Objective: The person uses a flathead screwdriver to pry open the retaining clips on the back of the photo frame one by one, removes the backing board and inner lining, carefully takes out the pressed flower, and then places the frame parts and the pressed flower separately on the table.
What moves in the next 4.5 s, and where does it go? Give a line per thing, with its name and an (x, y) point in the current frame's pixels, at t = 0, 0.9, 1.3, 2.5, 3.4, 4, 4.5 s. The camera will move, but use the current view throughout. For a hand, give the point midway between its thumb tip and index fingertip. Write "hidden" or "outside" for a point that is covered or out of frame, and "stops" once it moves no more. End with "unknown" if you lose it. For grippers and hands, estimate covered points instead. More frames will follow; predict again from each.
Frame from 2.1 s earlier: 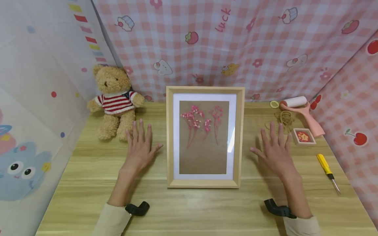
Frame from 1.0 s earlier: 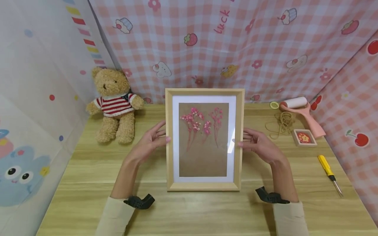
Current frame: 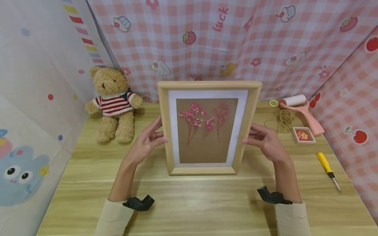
wooden photo frame: (206, 131) (209, 128) (209, 143) (200, 157) stops
left hand: (165, 125) (168, 125) (161, 127) (165, 140) (169, 139) (173, 142) (173, 144)
right hand: (237, 131) (237, 132) (245, 123) (228, 142) (241, 139) unknown

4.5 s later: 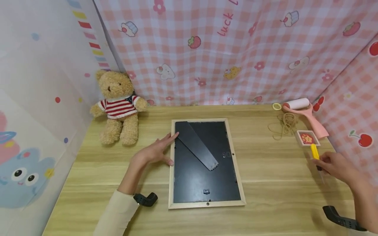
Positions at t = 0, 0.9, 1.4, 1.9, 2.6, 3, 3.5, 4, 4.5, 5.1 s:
yellow-handled flathead screwdriver: hidden (217, 145) (194, 144) (192, 143) (191, 142) (182, 140) (178, 141) (174, 139) (227, 124) (230, 123)
left hand: (176, 146) (176, 146) (176, 146) (176, 146) (176, 146) (176, 146) (176, 146) (177, 148) (175, 146) (178, 182)

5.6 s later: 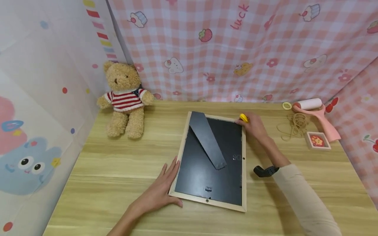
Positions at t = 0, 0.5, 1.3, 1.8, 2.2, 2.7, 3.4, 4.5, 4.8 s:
wooden photo frame: (213, 159) (212, 149) (216, 141) (219, 141) stops
yellow-handled flathead screwdriver: (246, 120) (265, 130) (272, 154) (279, 154) (258, 132) (227, 124) (198, 136) (188, 137) (190, 135)
left hand: (182, 179) (168, 159) (179, 140) stops
right hand: (236, 121) (252, 131) (260, 152) (264, 151) (248, 123) (222, 124) (194, 134) (184, 138) (186, 136)

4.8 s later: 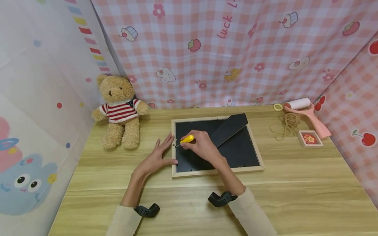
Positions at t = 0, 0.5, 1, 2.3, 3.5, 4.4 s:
wooden photo frame: (215, 145) (215, 145) (215, 145) (214, 147) (215, 157) (213, 157)
yellow-handled flathead screwdriver: (185, 141) (180, 138) (172, 139) (239, 120) (257, 159) (229, 133)
left hand: (176, 147) (176, 146) (177, 148) (172, 161) (178, 138) (183, 145)
right hand: (181, 142) (178, 140) (170, 142) (227, 123) (246, 164) (220, 122)

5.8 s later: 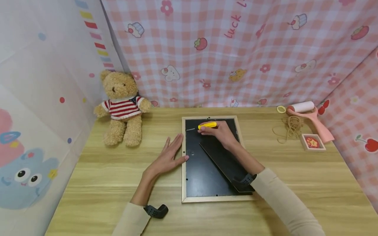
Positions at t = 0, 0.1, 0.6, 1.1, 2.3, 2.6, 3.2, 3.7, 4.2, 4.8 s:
yellow-handled flathead screwdriver: (202, 127) (201, 126) (200, 125) (194, 124) (214, 148) (215, 166) (206, 176) (200, 177) (204, 173) (205, 173)
left hand: (185, 144) (185, 144) (185, 144) (185, 144) (187, 158) (186, 167) stops
right hand: (199, 126) (197, 126) (196, 125) (190, 126) (210, 147) (211, 165) (203, 174) (196, 176) (199, 173) (200, 172)

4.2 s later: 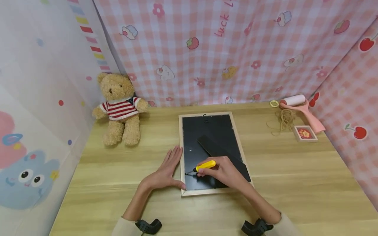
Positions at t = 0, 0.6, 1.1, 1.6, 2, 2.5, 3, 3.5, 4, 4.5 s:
wooden photo frame: (212, 152) (212, 152) (212, 152) (212, 152) (212, 152) (212, 152) (212, 152) (208, 150) (207, 146) (210, 143)
yellow-handled flathead screwdriver: (201, 167) (202, 167) (191, 172) (200, 168) (196, 168) (189, 169) (232, 117) (236, 117) (251, 124) (262, 145)
left hand: (184, 164) (184, 164) (184, 163) (184, 163) (184, 163) (184, 163) (187, 179) (174, 171) (169, 160) (175, 149)
right hand: (197, 168) (197, 167) (187, 171) (195, 167) (192, 168) (186, 167) (224, 119) (229, 118) (243, 126) (252, 144)

